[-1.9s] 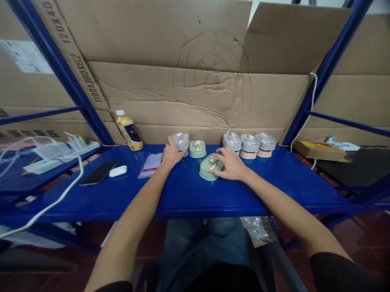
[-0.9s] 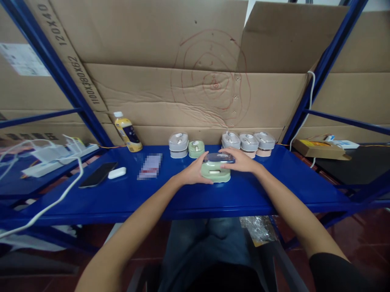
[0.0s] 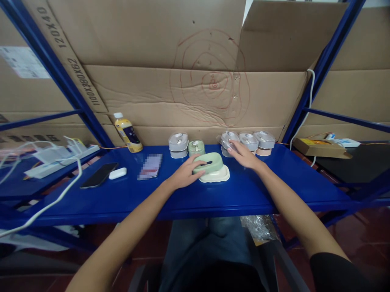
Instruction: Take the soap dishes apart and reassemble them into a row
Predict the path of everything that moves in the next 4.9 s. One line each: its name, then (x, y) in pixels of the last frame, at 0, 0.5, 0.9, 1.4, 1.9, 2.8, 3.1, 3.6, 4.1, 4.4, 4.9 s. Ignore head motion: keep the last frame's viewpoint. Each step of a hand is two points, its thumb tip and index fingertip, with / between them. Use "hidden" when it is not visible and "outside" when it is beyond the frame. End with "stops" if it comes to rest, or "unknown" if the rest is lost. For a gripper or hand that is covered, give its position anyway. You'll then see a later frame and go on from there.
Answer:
green soap dish: (208, 163) (214, 169) (214, 169) (213, 170) (214, 170) (215, 172) (216, 171) (215, 172) (212, 165) (215, 155) (214, 148)
clear soap dish lid: (229, 146) (216, 162) (215, 166) (213, 168) (215, 168) (216, 168) (216, 168) (216, 169) (212, 160) (215, 151) (214, 144)
left hand: (205, 171)/(207, 164) (214, 182)/(204, 152) (214, 185)/(208, 154) (208, 181)/(209, 161) (210, 183)/(208, 164) (211, 185)/(208, 168) (211, 186)/(209, 168) (211, 185)/(208, 167) (208, 176)/(208, 169) (212, 162)/(213, 158) (210, 156)/(212, 147)
right hand: (228, 149)/(226, 140) (218, 173)/(213, 156) (216, 179)/(209, 161) (219, 180)/(210, 160) (218, 180)/(210, 163) (220, 181)/(212, 164) (221, 182)/(212, 156) (221, 182)/(212, 162) (221, 168)/(219, 154) (229, 150)/(229, 150) (231, 153)/(230, 136)

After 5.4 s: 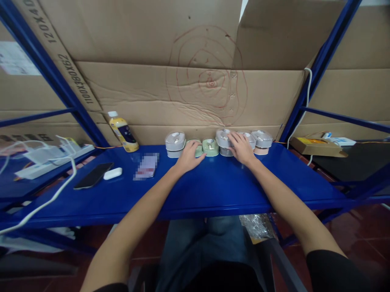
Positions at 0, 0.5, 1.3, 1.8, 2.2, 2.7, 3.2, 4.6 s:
gray soap dish: (224, 138) (204, 164) (209, 170) (180, 142) (208, 165) (207, 168) (207, 167) (193, 139)
gray soap dish: (225, 152) (225, 152) (225, 152) (225, 152) (225, 152) (225, 152) (225, 152) (226, 161)
clear soap dish lid: hidden (204, 160) (228, 151) (230, 146) (228, 146) (208, 166) (207, 164) (193, 136)
cream soap dish base: hidden (201, 172) (209, 177) (209, 177) (209, 177) (209, 180) hidden hidden
left hand: (206, 153)/(203, 145) (197, 170)/(198, 154) (210, 180)/(208, 164) (178, 149)/(185, 150) (205, 174)/(205, 168) (211, 181)/(201, 154) (206, 179)/(205, 159) (208, 151)/(203, 143)
right hand: (228, 147)/(226, 135) (216, 172)/(209, 159) (222, 158)/(221, 147) (229, 145)/(228, 141) (225, 149)/(224, 142) (207, 177)/(203, 161) (212, 174)/(210, 154) (221, 168)/(224, 156)

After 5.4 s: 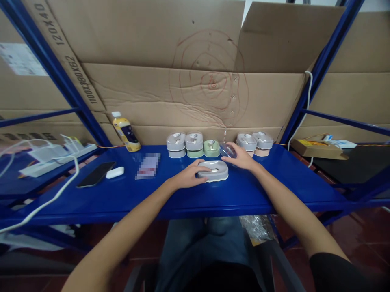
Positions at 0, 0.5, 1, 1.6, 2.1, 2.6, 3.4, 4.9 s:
gray soap dish: (213, 170) (192, 158) (208, 166) (208, 171) (210, 172) (213, 163) (211, 141) (212, 141)
gray soap dish: (246, 141) (246, 141) (246, 141) (246, 141) (246, 141) (246, 141) (246, 141) (217, 158)
clear soap dish lid: (228, 150) (230, 150) (226, 152) (209, 168) (210, 168) (214, 159) (211, 138) (211, 137)
left hand: (208, 180)/(212, 173) (187, 163)/(188, 162) (202, 175)/(205, 167) (208, 183)/(204, 156) (207, 185)/(206, 158) (201, 174)/(198, 158) (199, 173)/(198, 164) (206, 165)/(204, 154)
right hand: (222, 159)/(225, 144) (225, 156)/(227, 146) (220, 159)/(221, 144) (209, 184)/(200, 163) (210, 184)/(202, 162) (215, 174)/(214, 153) (209, 133)/(221, 132) (223, 158)/(218, 152)

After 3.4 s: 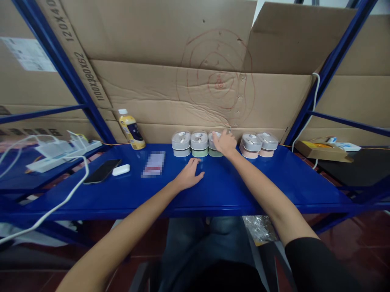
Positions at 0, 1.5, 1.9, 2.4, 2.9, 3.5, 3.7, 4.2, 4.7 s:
gray soap dish: (251, 142) (223, 157) (215, 167) (215, 168) (207, 151) (217, 166) stops
clear soap dish lid: hidden (224, 154) (216, 165) (232, 152) (236, 147) (223, 159) (216, 163) stops
left hand: (204, 172)/(203, 163) (211, 164)/(208, 153) (213, 180)/(210, 156) (212, 178)/(213, 161) (202, 158)/(203, 155) (213, 176)/(212, 158) (213, 177)/(207, 153) stops
right hand: (214, 132)/(226, 131) (228, 157)/(223, 151) (222, 181)/(213, 158) (224, 159)/(224, 147) (230, 148)/(230, 145) (220, 168)/(218, 151) (215, 175)/(211, 155) (214, 178)/(209, 159) (216, 180)/(210, 158)

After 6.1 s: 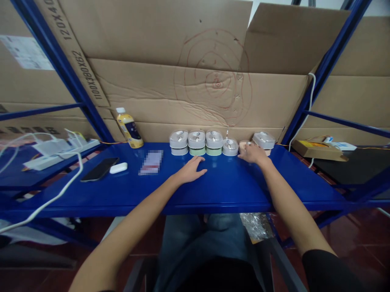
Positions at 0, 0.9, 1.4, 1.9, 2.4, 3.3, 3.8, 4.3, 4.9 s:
peach soap dish: (245, 148) (210, 167) (213, 168) (192, 140) (212, 167) (213, 168) (225, 150) (230, 138) (231, 139)
clear soap dish lid: hidden (210, 164) (239, 153) (239, 151) (229, 152) (213, 165) (226, 146) (230, 135) (231, 136)
left hand: (207, 170)/(206, 162) (212, 182)/(211, 155) (213, 177)/(213, 171) (187, 144)/(190, 151) (212, 174)/(209, 163) (215, 180)/(210, 153) (207, 163)/(202, 148) (207, 161)/(202, 150) (207, 163)/(204, 152)
right hand: (239, 156)/(245, 149) (212, 183)/(207, 157) (233, 150)/(235, 155) (235, 145)/(237, 154) (225, 162)/(223, 147) (216, 179)/(210, 159) (228, 158)/(227, 141) (224, 137)/(236, 136) (258, 139)/(274, 131)

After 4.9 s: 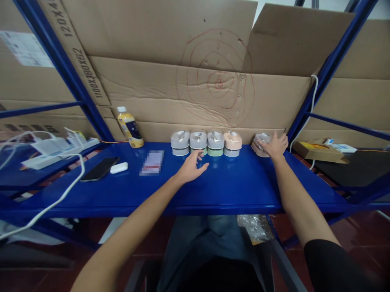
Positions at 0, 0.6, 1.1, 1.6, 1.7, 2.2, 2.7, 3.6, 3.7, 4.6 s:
gray soap dish: (263, 141) (253, 130) (215, 168) (213, 168) (214, 168) (212, 167) (203, 154) (217, 169) (217, 169) hidden
clear soap dish lid: hidden hidden (215, 165) (213, 166) (214, 165) (235, 149) (236, 147) (217, 165) (217, 165) hidden
left hand: (208, 164)/(205, 153) (210, 165)/(205, 153) (212, 180)/(210, 155) (213, 181)/(212, 156) (213, 182)/(212, 156) (209, 174)/(210, 170) (199, 156)/(199, 160) (214, 183)/(211, 151) (214, 183)/(211, 150) (210, 171)/(209, 160)
right hand: (259, 140)/(275, 133) (259, 132)/(260, 125) (222, 180)/(214, 159) (212, 180)/(210, 159) (213, 180)/(211, 158) (229, 154)/(230, 147) (233, 148)/(232, 144) (217, 178)/(212, 158) (217, 179)/(212, 159) unknown

